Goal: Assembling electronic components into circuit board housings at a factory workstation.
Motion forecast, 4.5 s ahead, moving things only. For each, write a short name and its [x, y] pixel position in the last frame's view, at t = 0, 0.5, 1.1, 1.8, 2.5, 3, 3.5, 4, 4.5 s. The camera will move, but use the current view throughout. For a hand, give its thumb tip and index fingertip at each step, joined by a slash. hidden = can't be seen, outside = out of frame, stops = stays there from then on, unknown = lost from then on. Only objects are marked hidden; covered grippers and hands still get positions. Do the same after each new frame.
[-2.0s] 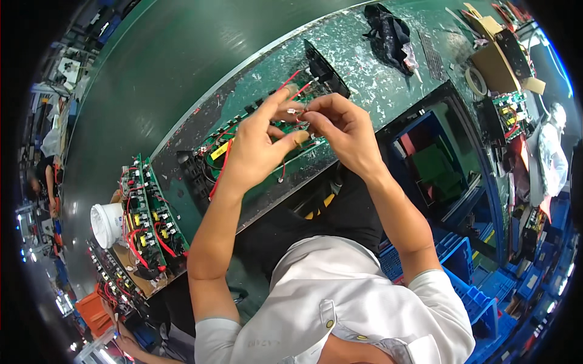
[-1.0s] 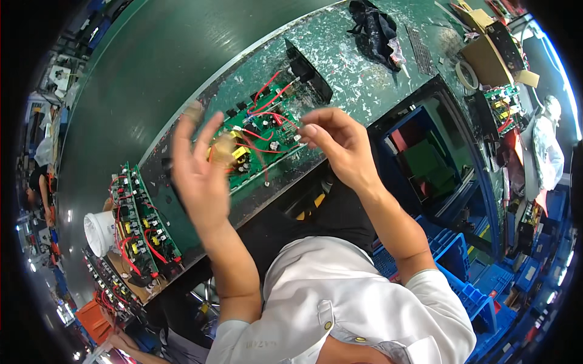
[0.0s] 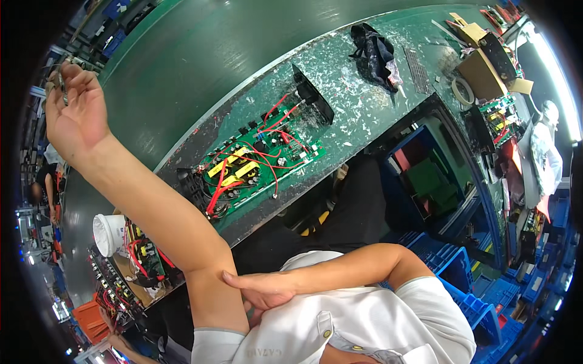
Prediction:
black vented end panel: [312, 94] [312, 94] [312, 94] [312, 94] [312, 94] [312, 94] [312, 94] [312, 94] [303, 104]
left hand: [53, 92]/[57, 76] [138, 64]/[149, 48] [209, 115]/[219, 91] [202, 132]/[229, 101] [289, 148]/[281, 129] [312, 144]/[313, 124] [311, 140]/[310, 125] [296, 139]/[298, 127] [277, 117]/[276, 112]
right hand: [222, 271]/[211, 304] [213, 218]/[192, 198] [228, 187]/[209, 164] [232, 184]/[216, 162] [291, 135]/[284, 125] [313, 132]/[307, 119] [316, 132]/[312, 122] [306, 133]/[308, 137] [308, 118]/[299, 90]

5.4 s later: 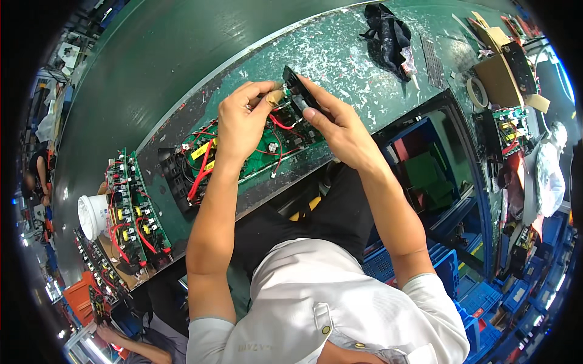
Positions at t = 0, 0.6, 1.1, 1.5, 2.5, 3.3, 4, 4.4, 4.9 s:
left hand: [277, 95]/[276, 88] [273, 95]/[272, 87] [273, 99]/[274, 90] [273, 101]/[275, 90] [271, 107]/[256, 66] [279, 112]/[272, 72] [284, 115]/[282, 102] [274, 104]/[274, 91] [273, 102]/[273, 91]
right hand: [305, 111]/[299, 81] [302, 118]/[296, 84] [303, 119]/[297, 85] [304, 116]/[298, 84] [306, 105]/[313, 77] [292, 110]/[293, 101] [295, 113]/[298, 103] [307, 116]/[303, 80] [304, 117]/[295, 86]

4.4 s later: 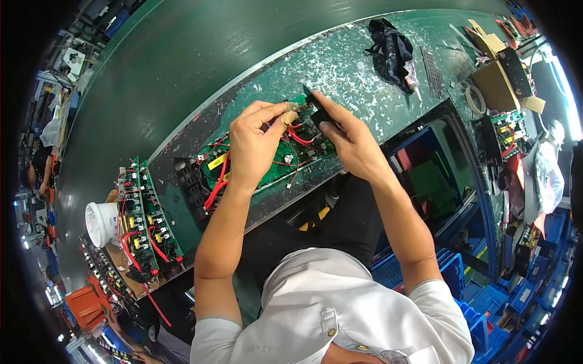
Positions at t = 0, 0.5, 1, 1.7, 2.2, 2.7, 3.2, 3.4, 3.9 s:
green circuit board with red wires: [261, 151] [267, 151] [252, 155] [246, 162] [256, 155] stops
black vented end panel: [321, 112] [311, 116] [314, 120] [334, 110] stops
left hand: [288, 118]/[288, 105] [287, 116]/[287, 105] [293, 115]/[287, 104] [259, 158]/[264, 115] [263, 151]/[269, 135] [258, 187]/[264, 173] [278, 193]/[271, 182] [286, 200]/[280, 188] [289, 181]/[290, 172]
right hand: [320, 129]/[315, 95] [317, 130]/[308, 100] [319, 130]/[306, 98] [291, 163]/[291, 144] [304, 170]/[306, 161] [288, 178]/[285, 170] [290, 188]/[287, 186] [299, 192]/[296, 190] [313, 180]/[304, 174]

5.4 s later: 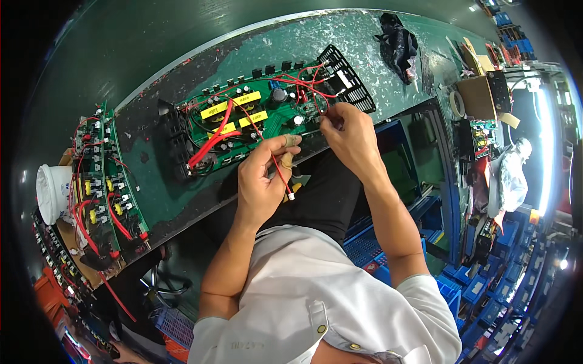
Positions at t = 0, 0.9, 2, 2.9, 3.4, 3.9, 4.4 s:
green circuit board with red wires: [257, 113] [257, 113] [257, 113] [257, 113] [262, 105] [266, 100] [258, 97]
glue tube wrapped in black cloth: [398, 48] [398, 48] [398, 48] [398, 48] [393, 48] [413, 98] [356, 136]
left hand: [291, 157]/[291, 140] [282, 150]/[304, 120] [293, 166]/[287, 151] [269, 220]/[267, 210] [272, 152]/[281, 131] [275, 139]/[278, 121] [297, 102]/[313, 90]
right hand: [324, 119]/[329, 118] [288, 175]/[290, 173] [323, 127]/[324, 124] [316, 123]/[326, 124] [402, 60]/[403, 63] [406, 99]/[398, 94] [346, 138]/[344, 130]

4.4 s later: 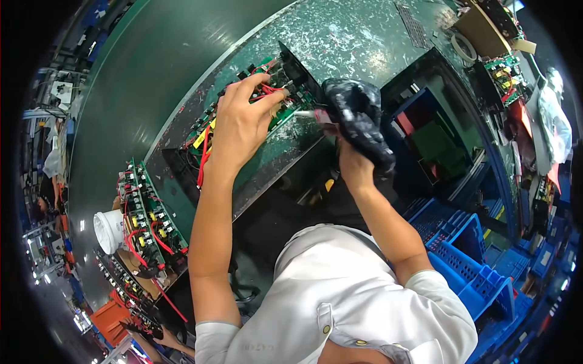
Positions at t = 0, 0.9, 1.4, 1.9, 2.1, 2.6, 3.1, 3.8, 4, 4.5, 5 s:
glue tube wrapped in black cloth: [355, 120] [354, 111] [350, 111] [396, 42] [402, 1] [365, 93] [362, 97] [353, 102] [363, 99] [368, 98] [383, 89]
left hand: [274, 110]/[283, 94] [278, 104]/[279, 92] [274, 106]/[279, 92] [201, 142]/[198, 125] [190, 170]/[186, 159] [190, 170]/[188, 159] [187, 172]/[186, 159] [189, 172]/[187, 162] [189, 172]/[187, 162] [187, 173]/[185, 161] [249, 227]/[245, 213]
right hand: [342, 126]/[336, 118] [340, 119]/[333, 110] [337, 122]/[332, 110] [387, 60]/[385, 49] [393, 19]/[388, 15] [348, 105]/[347, 94] [350, 111]/[345, 104] [339, 118]/[345, 102] [346, 117]/[350, 101] [353, 106]/[350, 101] [368, 100]/[366, 92]

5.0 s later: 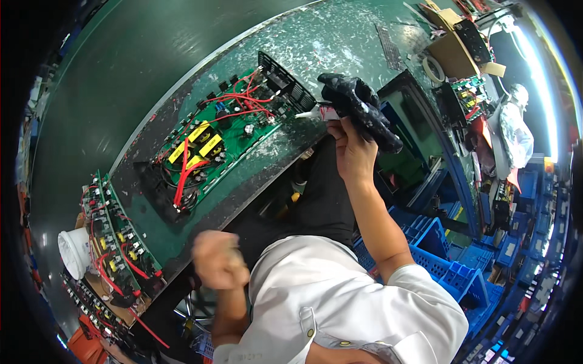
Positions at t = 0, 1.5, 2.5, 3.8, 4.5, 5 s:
glue tube wrapped in black cloth: [356, 108] [421, 122] [400, 115] [392, 120] [405, 121] [411, 17]
left hand: [231, 249]/[225, 234] [374, 148]/[369, 112] [340, 139]/[345, 133] [334, 146]/[332, 127] [339, 141]/[338, 132] [321, 189]/[323, 175]
right hand: [343, 119]/[341, 112] [422, 138]/[417, 138] [392, 123]/[386, 127] [381, 128]/[373, 126] [390, 128]/[384, 128] [405, 25]/[398, 23]

